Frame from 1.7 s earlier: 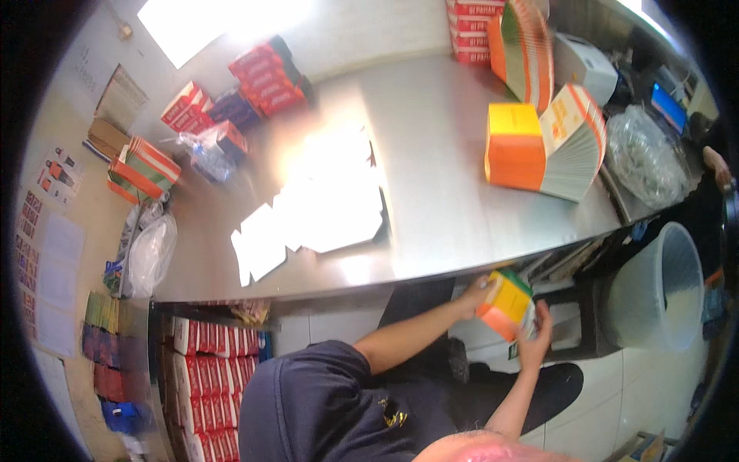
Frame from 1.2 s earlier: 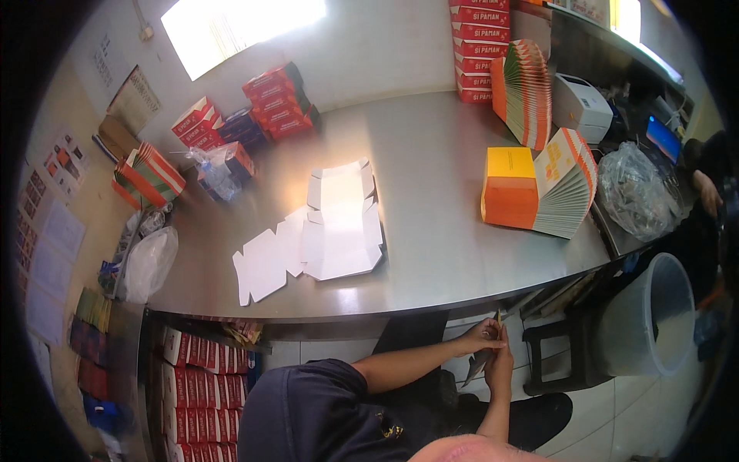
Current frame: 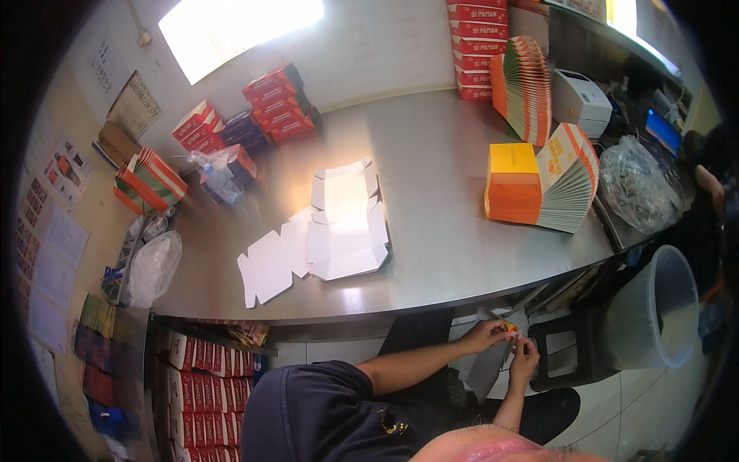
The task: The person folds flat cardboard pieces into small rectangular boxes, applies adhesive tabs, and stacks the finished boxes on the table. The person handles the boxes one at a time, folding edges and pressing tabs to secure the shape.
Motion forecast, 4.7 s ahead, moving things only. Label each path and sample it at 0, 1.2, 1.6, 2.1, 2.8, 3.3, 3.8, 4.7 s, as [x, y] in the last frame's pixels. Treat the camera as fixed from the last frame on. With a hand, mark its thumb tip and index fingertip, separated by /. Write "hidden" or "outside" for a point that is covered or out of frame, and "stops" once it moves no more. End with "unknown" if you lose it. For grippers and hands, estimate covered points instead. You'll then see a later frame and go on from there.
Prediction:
left hand: [508, 334]/[505, 334] [502, 337]/[505, 334] [498, 319]/[494, 310] [507, 333]/[512, 325] [507, 330]/[504, 326] [506, 333]/[504, 328] [507, 335]/[495, 327] [504, 337]/[499, 331]
right hand: [520, 336]/[515, 338] [509, 336]/[510, 342] [526, 339]/[527, 344] [540, 340]/[541, 344] [511, 335]/[513, 334] [514, 335]/[510, 335] [504, 337]/[503, 336] [501, 340]/[501, 339]

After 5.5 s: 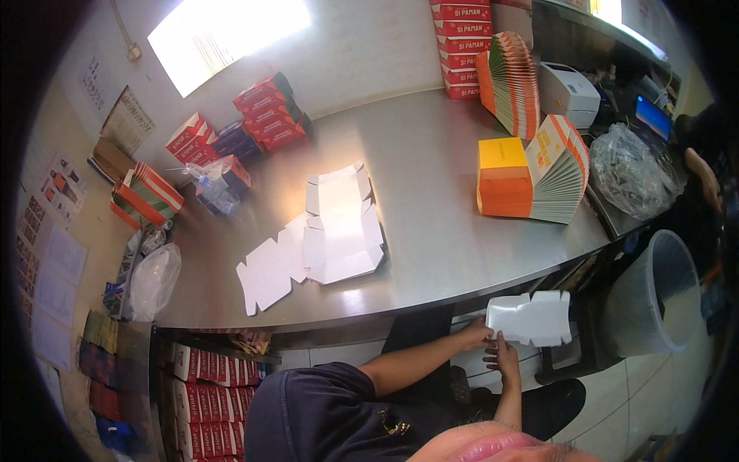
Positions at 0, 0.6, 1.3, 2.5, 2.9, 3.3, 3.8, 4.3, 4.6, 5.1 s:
yellow, orange and green cardboard box: [525, 320] [530, 316] [491, 340] [493, 336] [491, 333] [492, 332] [496, 323] [514, 323] [515, 328] [533, 326]
left hand: [493, 335]/[492, 323] [509, 331]/[504, 315] [501, 320]/[495, 314] [508, 339]/[509, 335] [507, 336]/[508, 332] [504, 332]/[506, 327] [502, 337]/[501, 338] [501, 323]/[497, 316] [498, 314]/[492, 305] [503, 320]/[508, 320]
right hand: [500, 333]/[492, 344] [513, 352]/[530, 333] [508, 338]/[512, 329] [513, 339]/[514, 341] [514, 334]/[514, 338] [512, 336]/[513, 337] [506, 337]/[508, 344] [515, 340]/[519, 339] [522, 343]/[529, 340] [538, 341]/[541, 347]

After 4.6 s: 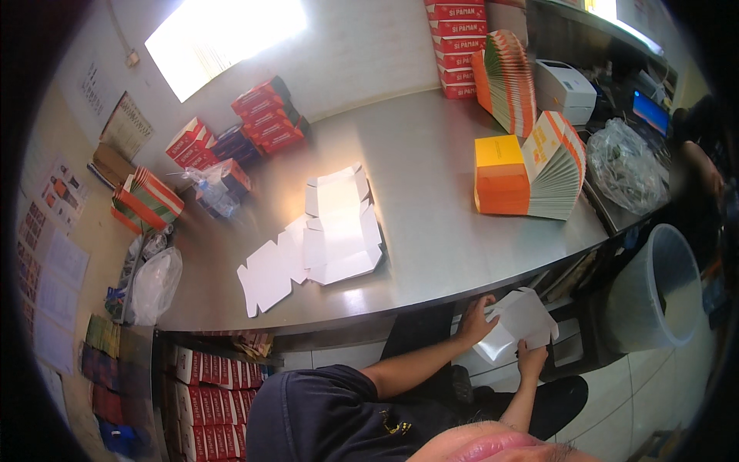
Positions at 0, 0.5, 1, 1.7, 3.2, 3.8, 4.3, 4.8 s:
yellow, orange and green cardboard box: [515, 326] [533, 323] [532, 345] [532, 345] [516, 334] [489, 346] [491, 344] [492, 340]
left hand: [498, 312]/[492, 303] [503, 318]/[508, 318] [508, 337]/[511, 330] [508, 324]/[510, 320] [498, 333]/[492, 322] [503, 314]/[503, 315] [510, 327]/[511, 326] [509, 326]/[510, 325]
right hand: [523, 340]/[530, 337] [539, 338]/[542, 344] [514, 331]/[512, 336] [512, 334]/[511, 333] [542, 329]/[556, 322] [514, 331]/[516, 326] [522, 327]/[520, 330] [520, 327]/[518, 329]

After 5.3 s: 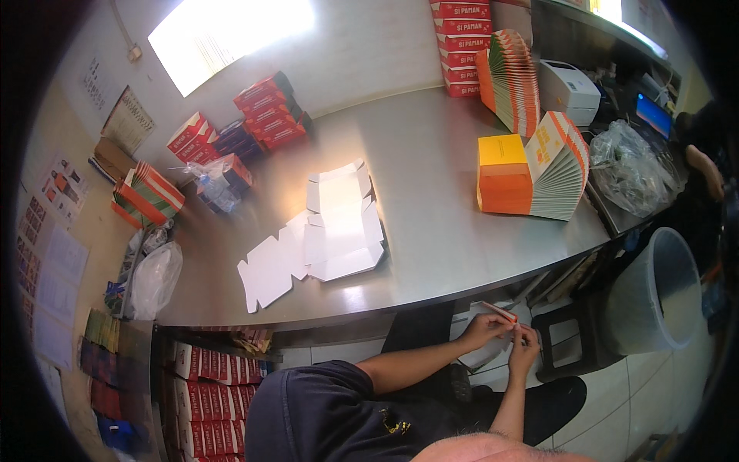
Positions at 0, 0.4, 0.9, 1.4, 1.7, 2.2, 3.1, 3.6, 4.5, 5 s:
yellow, orange and green cardboard box: [490, 338] [490, 340] [489, 342] [505, 349] [501, 351] [511, 353] [506, 352] [505, 351] [493, 359] [500, 352]
left hand: [508, 327]/[511, 325] [509, 324]/[513, 320] [510, 325]/[511, 324] [503, 315]/[498, 310] [507, 325]/[507, 318] [510, 322]/[509, 320] [511, 331]/[502, 322] [509, 332]/[507, 322] [507, 325]/[510, 328] [508, 336]/[499, 349]
right hand: [517, 327]/[515, 330] [519, 327]/[518, 329] [516, 327]/[518, 332] [540, 333]/[542, 339] [528, 326]/[522, 332] [514, 328]/[513, 329] [509, 331]/[507, 328] [506, 333]/[505, 332] [519, 330]/[509, 328] [534, 327]/[523, 325]

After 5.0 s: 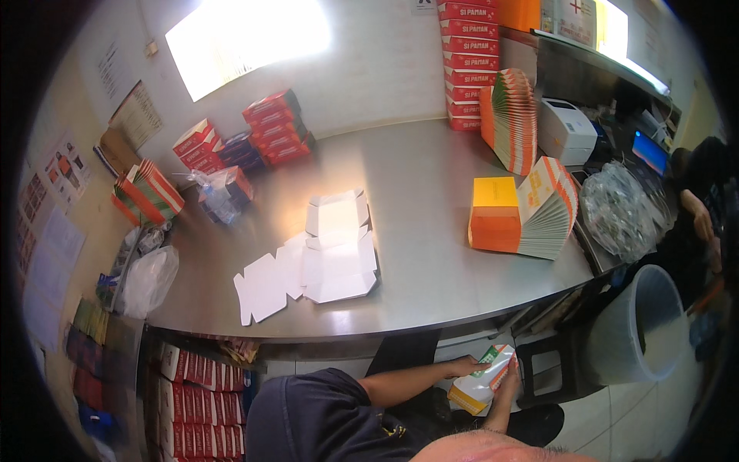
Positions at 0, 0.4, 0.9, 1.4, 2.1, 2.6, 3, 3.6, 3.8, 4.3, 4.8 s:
yellow, orange and green cardboard box: [482, 379] [482, 364] [474, 355] [479, 360] [482, 373] [483, 368] [478, 368] [476, 371] [474, 372] [490, 357] [474, 184]
left hand: [491, 364]/[481, 376] [485, 342]/[483, 350] [489, 359]/[488, 346] [485, 355]/[491, 347] [484, 374]/[485, 363] [484, 361]/[486, 344] [483, 381]/[478, 341] [489, 379]/[482, 336] [489, 378]/[482, 338] [493, 372]/[486, 316] [477, 209]/[474, 126]
right hand: [516, 356]/[506, 354] [490, 361]/[483, 364] [476, 368]/[485, 352] [483, 373]/[492, 359] [492, 363]/[495, 365] [494, 364]/[495, 369] [489, 366]/[497, 371] [491, 367]/[498, 373] [490, 368]/[496, 371] [517, 366]/[511, 353] [502, 359]/[499, 349]

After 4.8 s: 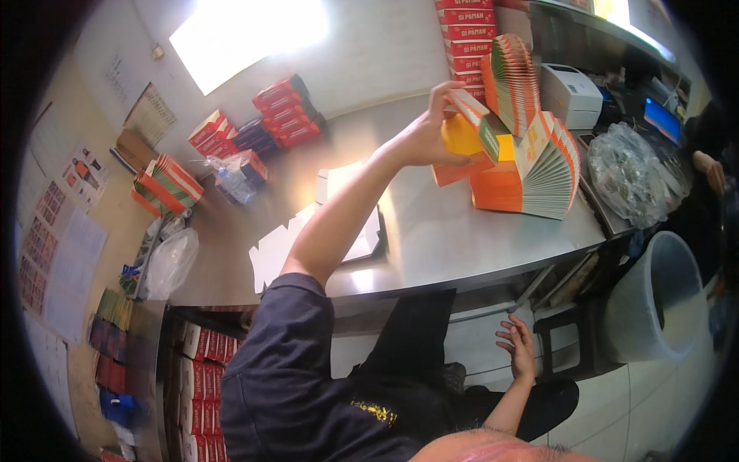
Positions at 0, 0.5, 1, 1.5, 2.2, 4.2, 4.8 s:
yellow, orange and green cardboard box: [466, 139] [500, 142] [505, 145] [511, 145] [518, 153] stops
left hand: [472, 164]/[461, 84] [500, 155]/[506, 88] [497, 158]/[508, 91] [516, 168]/[519, 119] [535, 176]/[525, 137] [481, 197]/[475, 154] [357, 265]/[367, 222]
right hand: [514, 328]/[512, 317] [509, 327]/[507, 317] [507, 327]/[505, 317] [504, 328]/[503, 318] [499, 329]/[498, 319] [484, 337]/[487, 327] [479, 338]/[482, 327]

